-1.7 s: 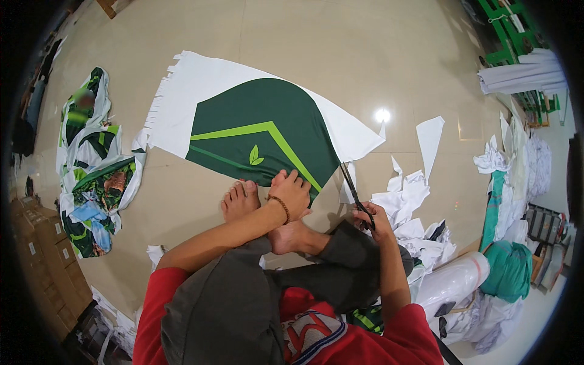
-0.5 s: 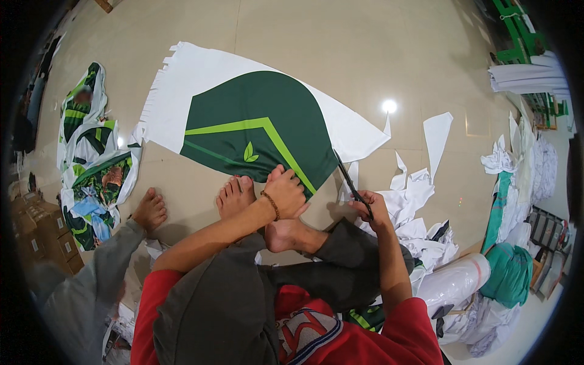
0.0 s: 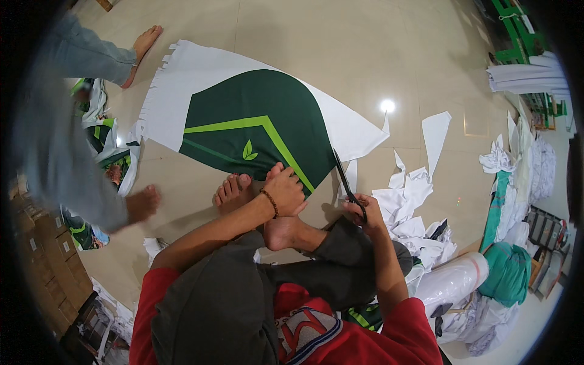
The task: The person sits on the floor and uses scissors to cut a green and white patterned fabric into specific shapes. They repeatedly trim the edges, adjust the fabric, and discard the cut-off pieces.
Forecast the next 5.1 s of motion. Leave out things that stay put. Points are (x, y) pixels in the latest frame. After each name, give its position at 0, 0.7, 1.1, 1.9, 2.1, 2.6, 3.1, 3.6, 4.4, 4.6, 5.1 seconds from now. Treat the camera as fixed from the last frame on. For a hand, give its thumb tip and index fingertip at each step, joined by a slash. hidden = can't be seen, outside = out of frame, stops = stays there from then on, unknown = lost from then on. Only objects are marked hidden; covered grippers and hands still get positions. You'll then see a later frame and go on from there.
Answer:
black scissors: (348, 187) (341, 174) (339, 167) (338, 154) (338, 146) (337, 137) (339, 129) (341, 121) (335, 106) (335, 104) (334, 100)
right hand: (345, 204)/(347, 200) (337, 191)/(340, 186) (335, 183)/(338, 179) (332, 169)/(338, 164) (334, 162)/(339, 157) (334, 151)/(339, 147) (338, 145)/(343, 140) (338, 137)/(343, 130) (335, 122)/(339, 114) (337, 121)/(340, 111) (337, 117)/(340, 107)

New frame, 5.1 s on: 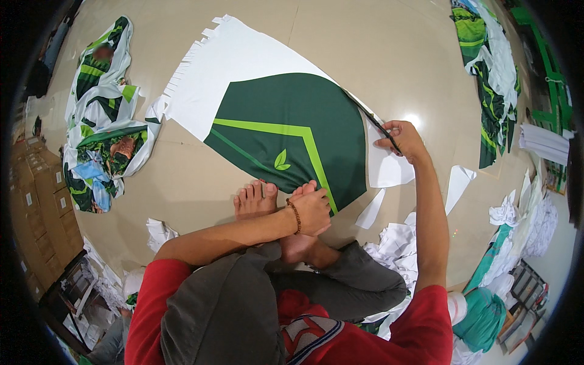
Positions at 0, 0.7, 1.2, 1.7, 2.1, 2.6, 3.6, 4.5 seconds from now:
black scissors: (379, 126) (393, 215) (335, 244) (401, 177) (409, 174) (401, 200) (416, 147) (356, 238)
green fabric panel with leaf logo: (289, 137) (385, 164) (348, 147) (306, 124) (309, 122) (308, 127) (333, 125) (322, 128)
left hand: (322, 227)/(313, 217) (333, 170)/(343, 142) (265, 142)/(281, 90) (275, 146)/(273, 117) (280, 169)/(282, 122) (275, 181)/(280, 135) (279, 167)/(286, 129) (337, 198)/(339, 191)
right hand: (378, 145)/(382, 134) (390, 213)/(387, 218) (326, 253)/(325, 250) (397, 196)/(395, 186) (398, 185)/(402, 179) (390, 208)/(396, 205) (404, 160)/(415, 152) (350, 245)/(349, 245)

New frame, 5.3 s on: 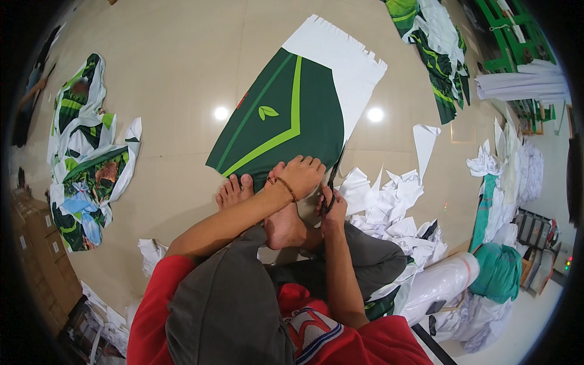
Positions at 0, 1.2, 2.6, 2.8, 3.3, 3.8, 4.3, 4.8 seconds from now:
black scissors: (331, 182) (342, 170) (354, 149) (352, 141) (350, 133) (345, 124) (340, 114) (340, 105)
left hand: (315, 178)/(314, 172) (314, 177)/(314, 173) (313, 179)/(313, 174) (313, 179)/(313, 174) (314, 179)/(313, 176) (314, 180)/(313, 175) (314, 180)/(314, 176) (297, 160)/(293, 146)
right hand: (325, 185)/(323, 191) (334, 178)/(337, 181) (349, 159)/(351, 160) (350, 152)/(352, 155) (346, 142)/(348, 146) (339, 132)/(345, 135) (333, 120)/(336, 123) (331, 110)/(338, 115)

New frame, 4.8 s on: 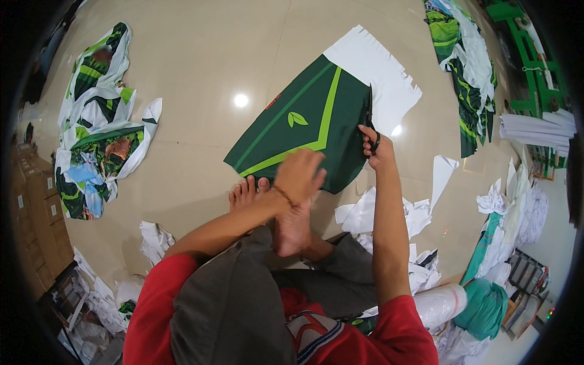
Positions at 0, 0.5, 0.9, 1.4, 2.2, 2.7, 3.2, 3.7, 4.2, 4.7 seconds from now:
black scissors: (370, 123) (346, 191) (335, 221) (330, 204) (319, 199) (317, 182) (316, 182) (316, 174) (315, 164) (312, 149)
green fabric panel with leaf logo: (310, 126) (294, 139) (285, 135) (239, 127) (236, 128) hidden hidden hidden (231, 128) (230, 130)
left hand: (318, 172)/(316, 158) (232, 128)/(243, 91) (239, 159)/(243, 104) (246, 153)/(232, 107) (279, 156)/(270, 111) unknown
right hand: (360, 127)/(366, 132) (338, 193)/(335, 194) (329, 234)/(328, 232) (326, 224)/(328, 214) (313, 211)/(314, 208) (309, 195)/(311, 193) (307, 197)/(311, 195) (307, 186)/(311, 184) (306, 174)/(310, 172) (303, 161)/(309, 161)

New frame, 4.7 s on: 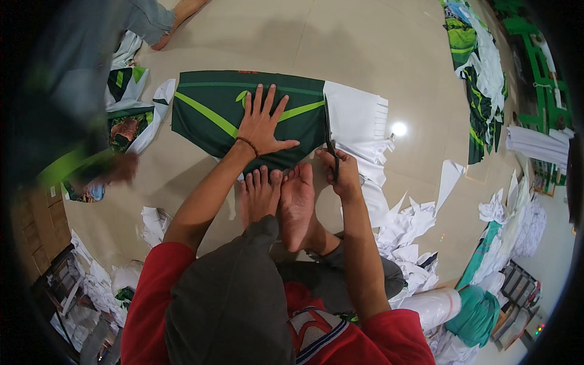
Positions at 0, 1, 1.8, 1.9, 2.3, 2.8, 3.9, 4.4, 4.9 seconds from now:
black scissors: (329, 142) (323, 126) (368, 218) (366, 224) (371, 220) (359, 194) (356, 206) stops
green fabric panel with leaf logo: (251, 115) (251, 118) (241, 133) (240, 134) (123, 244) (149, 324) (141, 335) hidden hidden
right hand: (320, 153)/(325, 154) (306, 132)/(316, 138) (363, 228)/(363, 226) (360, 236)/(360, 231) (370, 227)/(367, 226) (368, 223)/(365, 223) (353, 223)/(358, 214) (304, 314)/(308, 308) (304, 344)/(297, 336)

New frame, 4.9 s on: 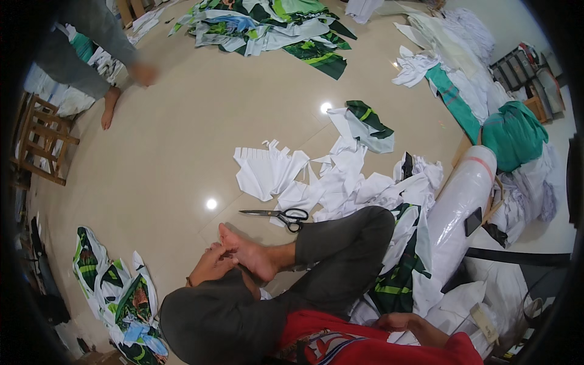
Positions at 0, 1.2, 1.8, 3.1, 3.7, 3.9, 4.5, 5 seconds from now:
small green and white fabric piece: (367, 124) (367, 124) (367, 124) (367, 124) (367, 124) (367, 124) (354, 145) (175, 290)
left hand: (236, 262)/(237, 249) (227, 261)/(230, 253) (220, 260)/(223, 252) (213, 261)/(215, 254) (214, 264)/(215, 257) (217, 266)/(216, 259) (226, 261)/(222, 246) (171, 305)/(165, 294)
right hand: (376, 331)/(367, 330) outside outside outside (346, 233)/(343, 231) (361, 153)/(363, 149) (357, 150)/(352, 150) (227, 217)/(220, 214)

